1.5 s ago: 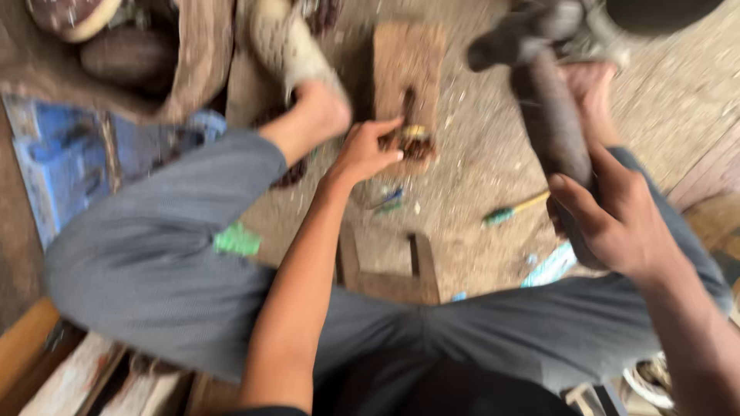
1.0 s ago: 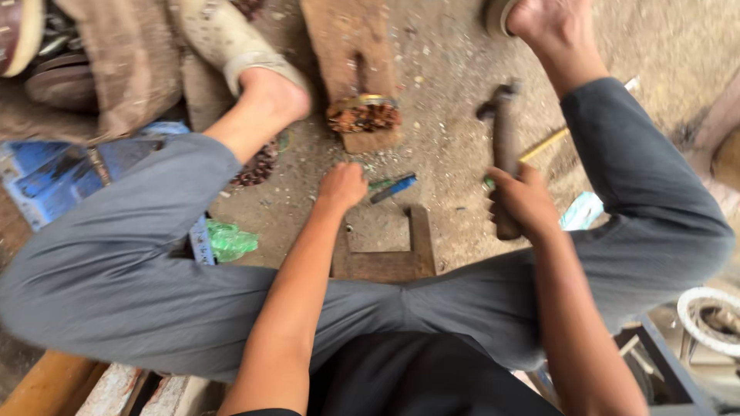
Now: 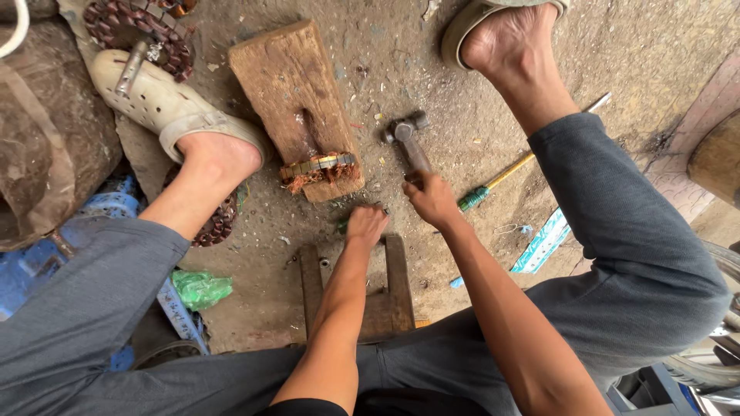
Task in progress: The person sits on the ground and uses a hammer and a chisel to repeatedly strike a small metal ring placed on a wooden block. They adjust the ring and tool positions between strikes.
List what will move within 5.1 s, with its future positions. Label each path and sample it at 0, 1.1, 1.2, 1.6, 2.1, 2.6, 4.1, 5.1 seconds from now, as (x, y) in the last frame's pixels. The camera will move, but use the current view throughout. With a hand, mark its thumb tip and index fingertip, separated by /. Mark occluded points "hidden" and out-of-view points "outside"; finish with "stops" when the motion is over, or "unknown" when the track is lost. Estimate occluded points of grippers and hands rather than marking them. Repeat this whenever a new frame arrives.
ball-peen hammer: (417, 159) (419, 211) stops
blue-handled chisel: hidden (474, 285) (526, 314) (565, 299) (569, 312) (459, 248) (344, 167) (321, 142)
metal stator ring with copper windings: (319, 172) (317, 154) (317, 152) (327, 156) (329, 157) (331, 162) (335, 163) (328, 172)
left hand: (379, 216)/(372, 219) (287, 159)/(274, 127) (297, 155)/(279, 124) (308, 151)/(290, 128) (308, 147)/(301, 121) (309, 146)/(311, 114) (321, 150)/(324, 125) (328, 161)/(318, 129)
right hand: (405, 183)/(408, 176) (505, 321)/(498, 302) (562, 350)/(554, 331) (608, 345)/(599, 341) (615, 357)/(603, 352) (476, 296)/(484, 272) (370, 200)/(342, 183) (328, 135)/(317, 131)

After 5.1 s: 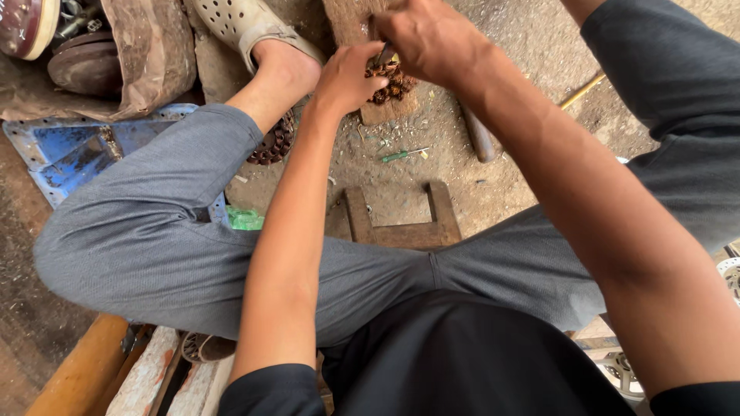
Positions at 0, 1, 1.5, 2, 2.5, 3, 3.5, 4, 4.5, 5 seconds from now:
ball-peen hammer: (475, 125) (465, 97) (488, 63) (508, 28) (555, 3) (515, 24) (465, 80) (581, 41) (472, 99) (641, 171)
blue-handled chisel: (384, 53) (375, 67) (381, 68) (392, 67) (397, 76) (397, 78) (396, 89) (395, 99) (396, 104) (384, 81)
metal stator ring with copper windings: (390, 81) (401, 80) (403, 76) (401, 83) (403, 87) (404, 87) (404, 99) (405, 102) (406, 115) (391, 113)
left hand: (387, 78)/(381, 45) (390, 78)/(399, 62) (392, 77)/(401, 60) (397, 78)/(405, 64) (403, 90)/(383, 89) (398, 86)/(391, 81) (398, 103)/(391, 95) (395, 118)/(420, 101) (396, 122)/(388, 117) (394, 99)/(386, 95)
right hand: (397, 32)/(387, 29) (445, 101)/(482, 94) (478, 62)/(484, 85) (514, 61)/(534, 55) (513, 71)/(517, 71) (537, 65)/(555, 53) (502, 98)/(524, 95) (520, 114)/(530, 135) (498, 128)/(518, 117) (620, 192)/(616, 204)

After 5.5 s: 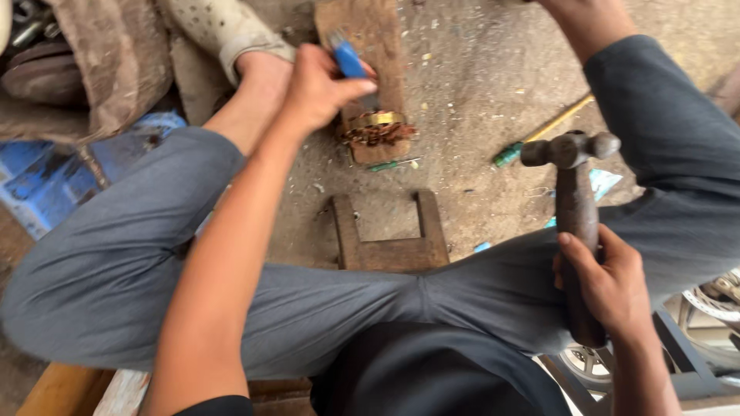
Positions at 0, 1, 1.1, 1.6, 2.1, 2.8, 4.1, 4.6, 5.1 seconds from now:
ball-peen hammer: (577, 220) (512, 156) (456, 166) (550, 122) (578, 92) (477, 90) stops
blue-handled chisel: (353, 67) (394, 130) (395, 130) (399, 128) (379, 114) (402, 135) (384, 133) (392, 131) hidden
metal stator ring with copper windings: (378, 128) (404, 134) (404, 136) (403, 144) (398, 146) (398, 146) (378, 134) (385, 133) hidden
left hand: (367, 85)/(366, 75) (394, 128)/(402, 95) (393, 134)/(403, 110) (413, 145)/(400, 139) (393, 127)/(390, 116) (389, 143)/(385, 139) (362, 134)/(369, 108) (366, 136)/(369, 107) (416, 132)/(403, 103)
right hand: (563, 235)/(564, 247) (491, 197)/(506, 170) (469, 196)/(488, 171) (489, 185)/(496, 197) (558, 102)/(557, 114) (427, 155)/(420, 115) (407, 128)/(409, 145) (413, 132)/(408, 135) (386, 131)/(374, 102)

